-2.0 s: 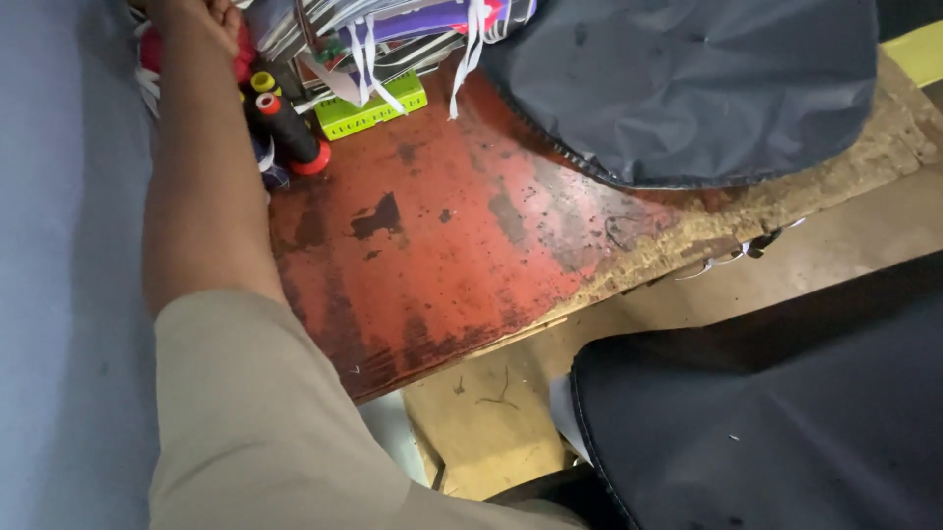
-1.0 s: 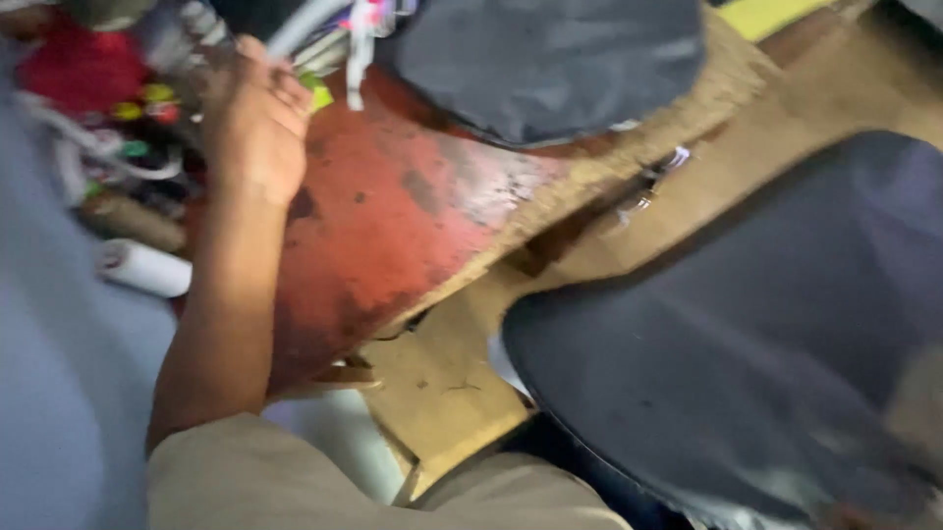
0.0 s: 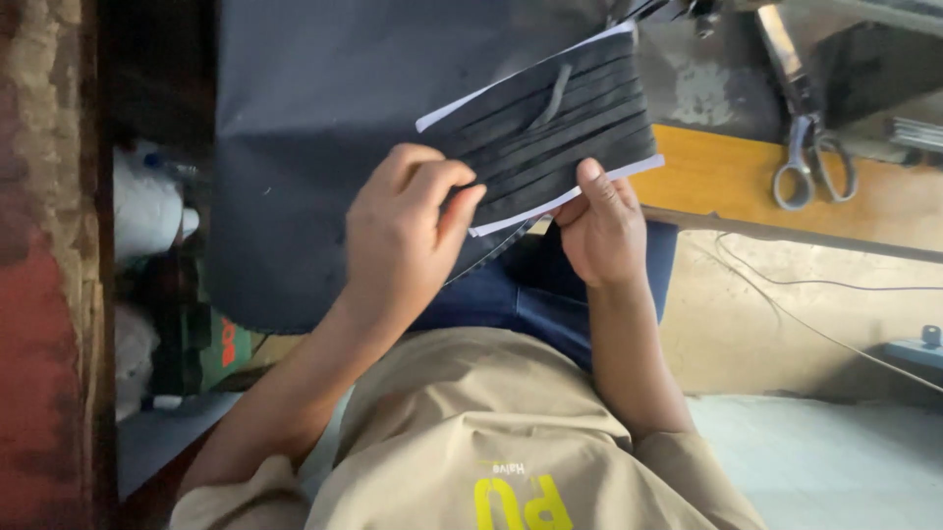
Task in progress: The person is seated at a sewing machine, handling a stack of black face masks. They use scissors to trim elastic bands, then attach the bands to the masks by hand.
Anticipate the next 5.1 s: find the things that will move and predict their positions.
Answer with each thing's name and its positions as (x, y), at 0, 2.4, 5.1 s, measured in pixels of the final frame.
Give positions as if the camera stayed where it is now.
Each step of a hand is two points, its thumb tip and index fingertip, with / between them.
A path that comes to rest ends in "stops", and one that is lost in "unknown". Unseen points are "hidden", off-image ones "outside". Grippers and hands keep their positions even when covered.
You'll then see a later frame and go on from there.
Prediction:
card wound with black elastic: (539, 130) (675, 151) (700, 148)
black elastic strip: (557, 96) (372, 234) hidden
left hand: (482, 185)/(469, 176) (48, 344)/(10, 326) unknown
right hand: (587, 160)/(571, 176) (730, 163)/(729, 159) (772, 144)/(731, 100)

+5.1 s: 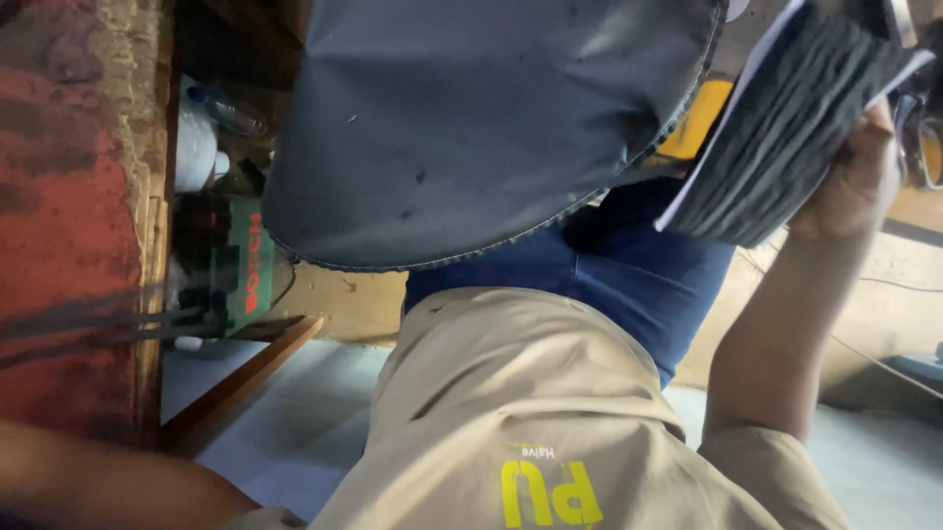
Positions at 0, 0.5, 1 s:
card wound with black elastic: (788, 127) (805, 127) (826, 127)

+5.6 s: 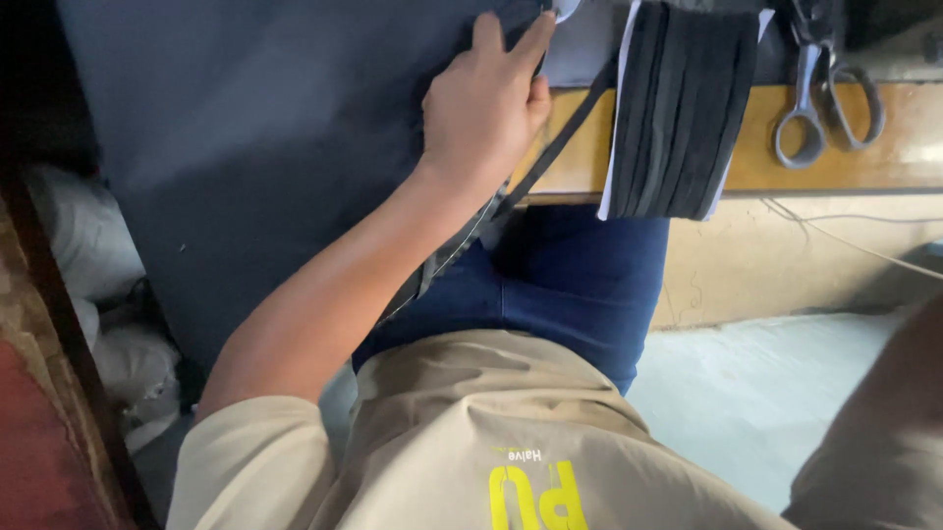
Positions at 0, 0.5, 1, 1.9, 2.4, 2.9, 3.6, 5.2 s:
black stitched fabric cover: (280, 132) (226, 114) (192, 60) (188, 127) (200, 161) (205, 158) (156, 185) hidden
large metal scissors: (815, 52) (815, 52) (815, 52) (820, 166) (424, 161) (377, 164) (414, 142) (514, 180)
left hand: (532, 75)/(541, 20) (415, 58)/outside (373, 68)/outside (355, 70)/(350, 25) (357, 68)/(350, 28) (370, 62)/(331, 14) (14, 54)/(24, 97) unknown

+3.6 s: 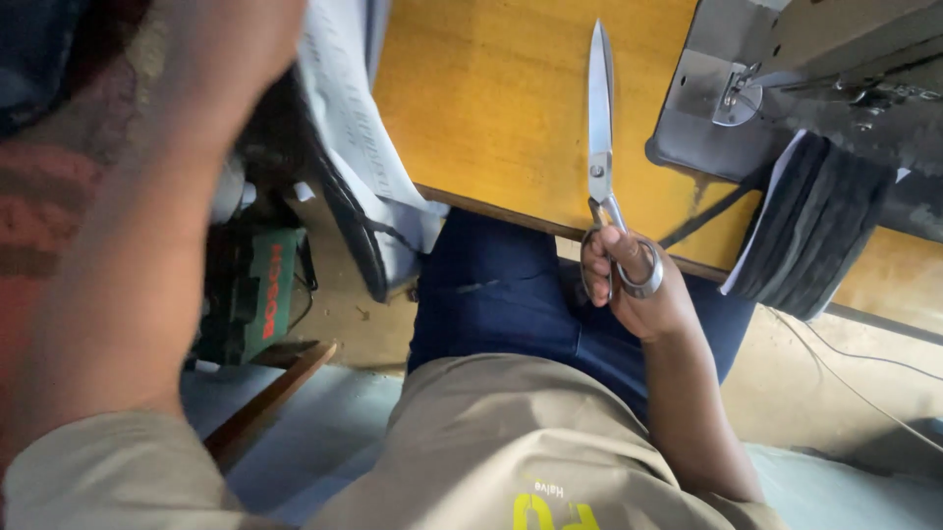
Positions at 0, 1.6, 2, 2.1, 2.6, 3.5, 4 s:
large metal scissors: (601, 169) (699, 221) (665, 117) (652, 80) (716, 123) stops
black elastic strip: (700, 221) (700, 221) (700, 221) (700, 221) (700, 221) (646, 245) (506, 237)
right hand: (608, 224)/(597, 249) (628, 256)/(631, 282) (607, 172)/(597, 186) (593, 145)/(601, 151) (604, 263)/(608, 227) (758, 213)/(759, 190) (519, 306)/(523, 289)

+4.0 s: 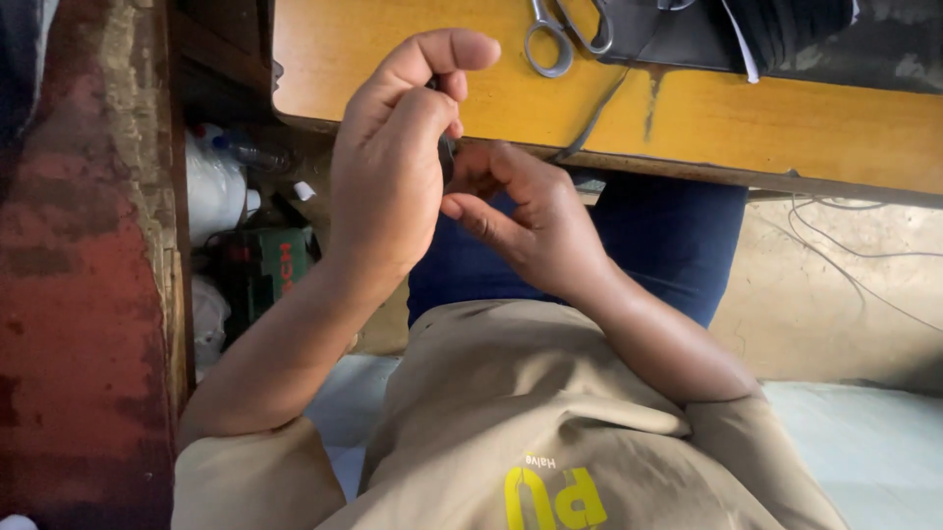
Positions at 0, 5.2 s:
black elastic strip: (446, 155) (572, 176)
left hand: (440, 110)/(490, 61) (485, 186)/(489, 187)
right hand: (446, 203)/(457, 192) (756, 228)/(776, 180)

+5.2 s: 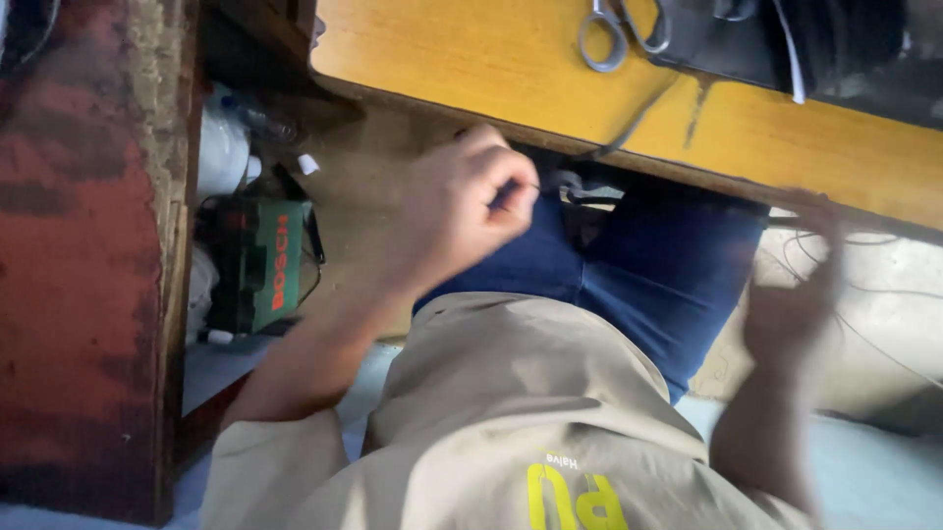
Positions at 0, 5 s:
black elastic strip: (589, 184) (512, 178)
left hand: (515, 184)/(520, 185) (285, 142)/(295, 135)

